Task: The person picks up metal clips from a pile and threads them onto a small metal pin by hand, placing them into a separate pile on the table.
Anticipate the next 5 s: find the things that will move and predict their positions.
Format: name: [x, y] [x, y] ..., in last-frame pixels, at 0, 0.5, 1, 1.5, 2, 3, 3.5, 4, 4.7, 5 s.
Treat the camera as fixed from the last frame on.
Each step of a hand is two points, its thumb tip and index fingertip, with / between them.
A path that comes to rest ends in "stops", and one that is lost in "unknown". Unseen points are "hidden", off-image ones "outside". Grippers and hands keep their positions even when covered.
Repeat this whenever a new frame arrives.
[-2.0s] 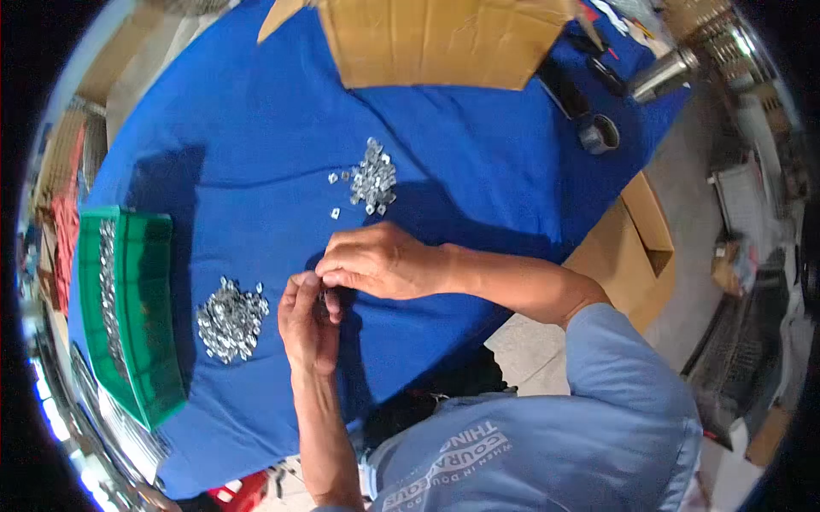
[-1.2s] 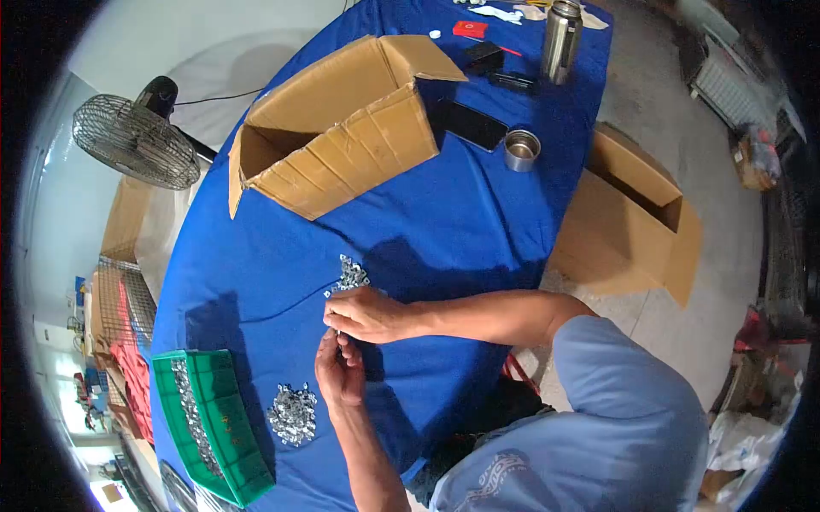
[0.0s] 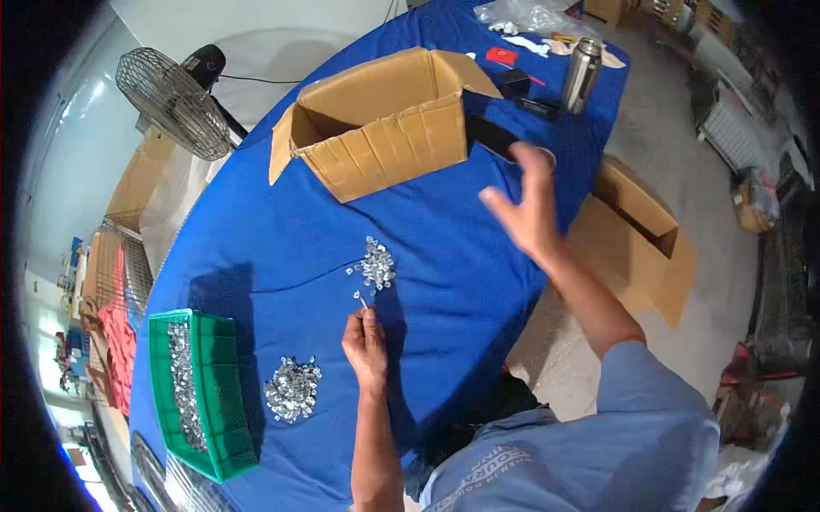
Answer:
small metal pin: [364, 303] [370, 301] [374, 300] [375, 299] [372, 296] [478, 245] stops
steel thermos cup: [546, 160] [536, 163] [538, 171] [611, 323] hidden [592, 31] [587, 39] stops
left hand: [369, 310]/[377, 310] [372, 307]/[378, 308] [374, 307]/[380, 310] [376, 307]/[379, 310] [375, 304]/[373, 302] [475, 257]/[471, 255] stops
right hand: [486, 191]/[516, 148] [522, 180]/[548, 144] [533, 187]/[549, 149] [572, 332]/[644, 257] unknown

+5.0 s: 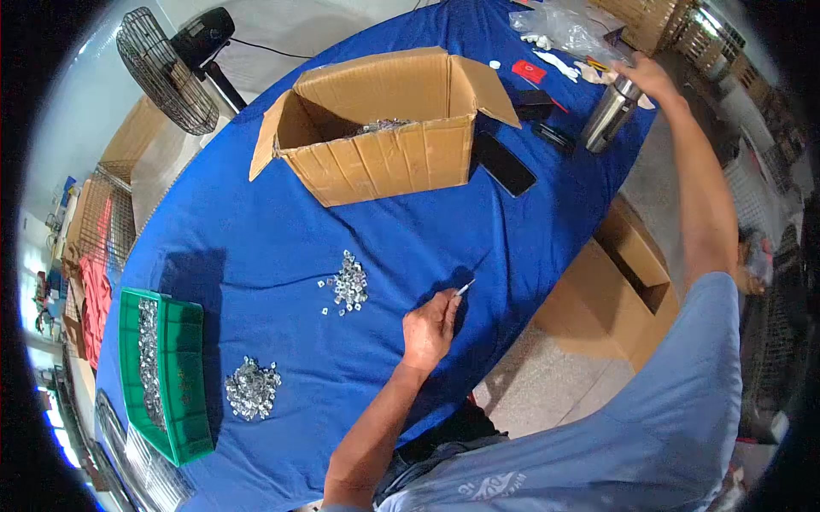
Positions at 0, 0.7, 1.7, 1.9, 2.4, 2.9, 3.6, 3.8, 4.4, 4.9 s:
small metal pin: [464, 288] [464, 289] [468, 282] [467, 281] [338, 354] [302, 369] [302, 315] [304, 351] [309, 354] [306, 340]
steel thermos cup: [629, 84] [627, 86] [614, 96] [614, 96] [614, 96] [614, 96] hidden hidden hidden hidden
left hand: [457, 299]/[454, 294] [458, 299]/[454, 295] [459, 297]/[456, 295] [459, 295]/[457, 294] [339, 363]/[352, 366] [304, 372]/[312, 380] [295, 376]/[300, 348] stops
right hand: [614, 64]/[631, 59] [616, 71]/[641, 68] [490, 177]/[500, 162] [499, 169]/[511, 154] [340, 367]/[332, 354] [300, 369]/[305, 373] [304, 312]/[302, 308] [302, 349]/[302, 347] [308, 357]/[307, 353] [306, 336]/[308, 334]

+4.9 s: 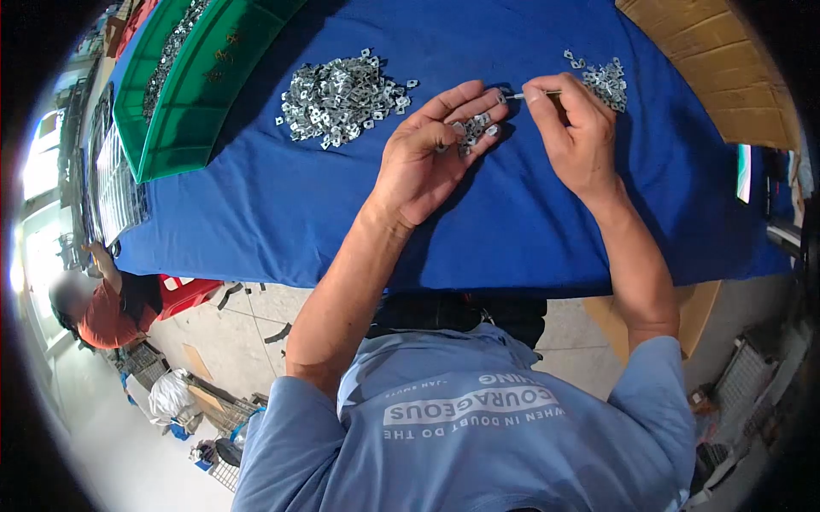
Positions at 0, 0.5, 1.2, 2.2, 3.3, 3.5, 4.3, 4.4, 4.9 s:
small metal pin: [525, 95] [508, 114] [528, 98] [512, 114] [504, 121] [506, 117] [547, 78] [531, 95] [514, 111]
square metal clip: hidden hidden hidden hidden hidden [480, 117] [527, 74] [524, 57] [524, 57]
right hand: [535, 91]/[535, 90] [506, 115]/[508, 109] [531, 94]/[534, 96] [507, 113]/[513, 110] [502, 121]/[503, 114] [502, 120]/[505, 110] [548, 78]/[549, 79] [538, 87]/[538, 91] [513, 112]/[511, 108]

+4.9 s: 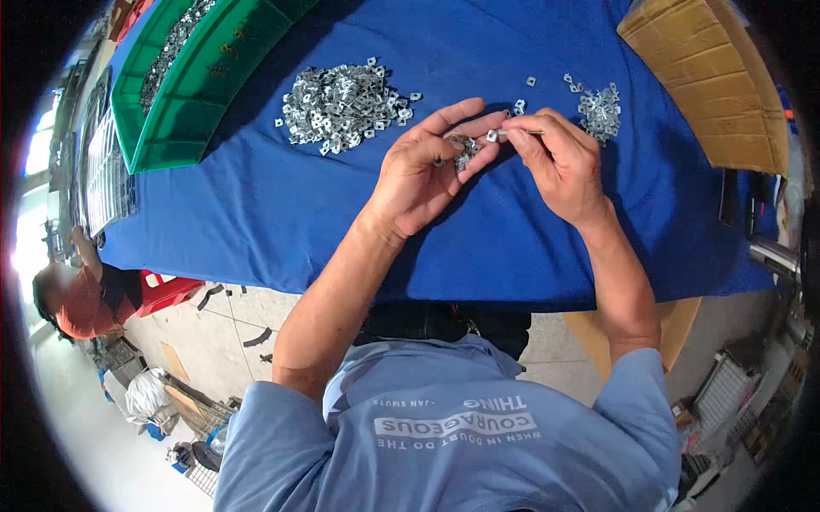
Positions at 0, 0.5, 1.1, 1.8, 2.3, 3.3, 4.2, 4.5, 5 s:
small metal pin: [515, 132] [522, 129] [512, 136] [554, 98] [527, 125] [514, 135] [509, 136] [509, 140] [509, 134]
left hand: [458, 148]/[482, 103] [460, 149]/[481, 101] [460, 151]/[481, 102] [463, 154]/[486, 106] [476, 154]/[491, 119] [474, 150]/[487, 108] stops
right hand: [515, 132]/[513, 129] [519, 128]/[520, 124] [508, 136]/[509, 127] [554, 96]/[552, 97] [530, 122]/[524, 122] [508, 133]/[509, 127] stops

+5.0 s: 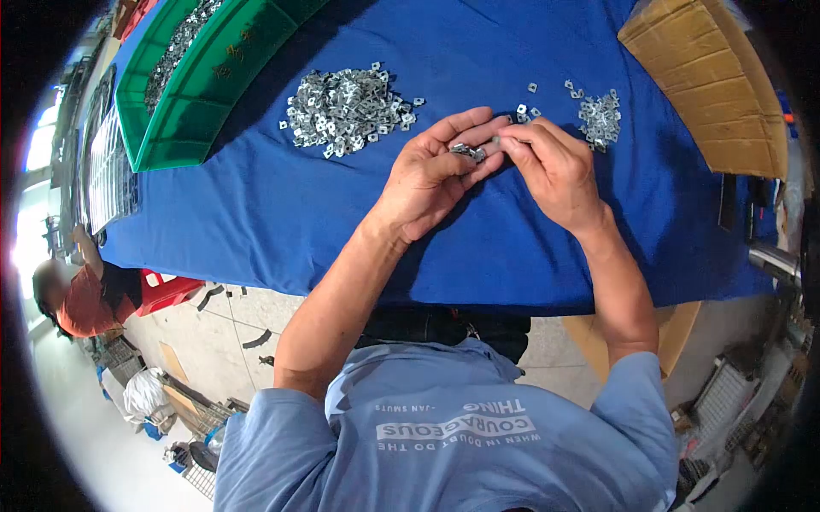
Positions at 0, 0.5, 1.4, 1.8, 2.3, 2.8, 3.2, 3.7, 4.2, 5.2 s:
small metal pin: [511, 140] [515, 138] [508, 144] [548, 117] [506, 152] [514, 148] [505, 156] [509, 148] [507, 146] [560, 111]
right hand: [509, 143]/[510, 136] [521, 135]/[519, 135] [506, 146]/[504, 135] [546, 112]/[544, 113] [503, 153]/[502, 144] [518, 144]/[514, 141] [506, 156]/[506, 149] [508, 151]/[503, 142] [506, 148]/[504, 136] [561, 102]/[559, 108]

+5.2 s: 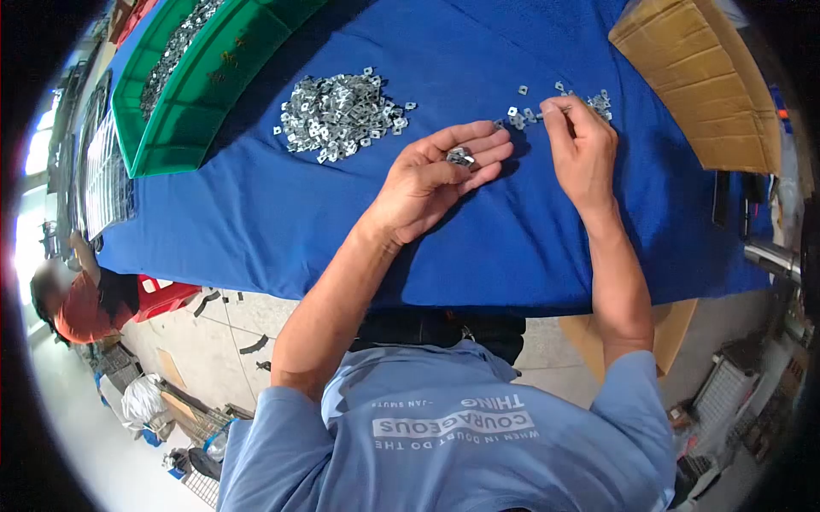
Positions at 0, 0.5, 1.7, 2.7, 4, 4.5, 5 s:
small metal pin: [551, 113] [491, 117] [503, 141] [551, 109] [540, 116] [487, 151] [502, 144]
handful of metal clips: [460, 157] [401, 134] [470, 153] [464, 156] stops
square metal clip: hidden hidden [484, 143] [535, 107] [527, 103] stops
square metal clip: hidden hidden hidden [480, 146] [536, 83] stops
left hand: [470, 175]/[492, 125] [406, 111]/[417, 96] [467, 133]/[483, 119] [466, 139]/[482, 112] [464, 135]/[480, 112] unknown
right hand: [551, 104]/[550, 110] [517, 110]/[500, 107] [502, 141]/[501, 135] [553, 101]/[549, 103] [547, 111]/[540, 112] [491, 155]/[483, 147] [508, 143]/[504, 137]

